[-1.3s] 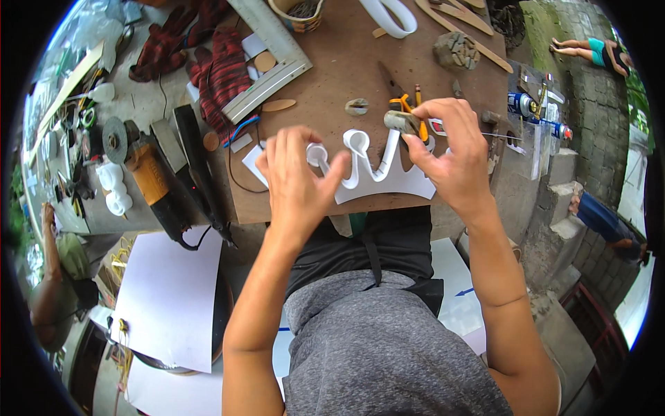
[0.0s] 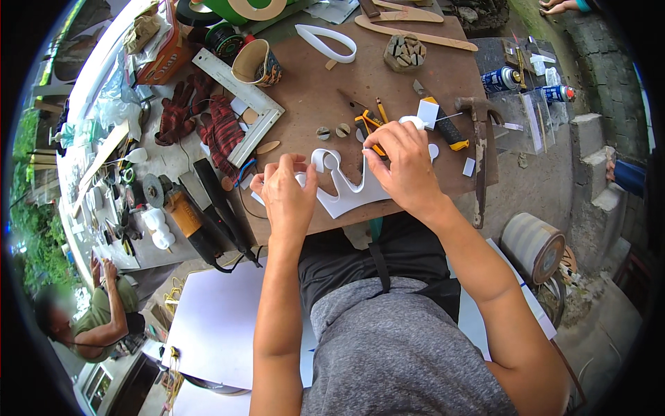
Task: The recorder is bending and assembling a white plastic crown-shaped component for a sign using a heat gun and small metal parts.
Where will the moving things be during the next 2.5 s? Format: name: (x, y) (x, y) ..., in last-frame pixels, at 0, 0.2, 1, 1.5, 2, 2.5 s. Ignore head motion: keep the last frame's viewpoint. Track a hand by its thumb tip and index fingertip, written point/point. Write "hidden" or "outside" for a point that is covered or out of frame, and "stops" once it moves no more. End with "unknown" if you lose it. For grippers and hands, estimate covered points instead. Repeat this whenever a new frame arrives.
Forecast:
left hand: (311, 167)/(300, 165) (325, 175)/(312, 167) (308, 162)/(303, 157) (307, 172)/(294, 161) (280, 172)/(256, 157) (268, 188)/(247, 176)
right hand: (369, 154)/(373, 147) (377, 160)/(380, 155) (392, 176)/(395, 171) (389, 154)/(392, 147) (392, 155)/(390, 140) (348, 133)/(322, 124)

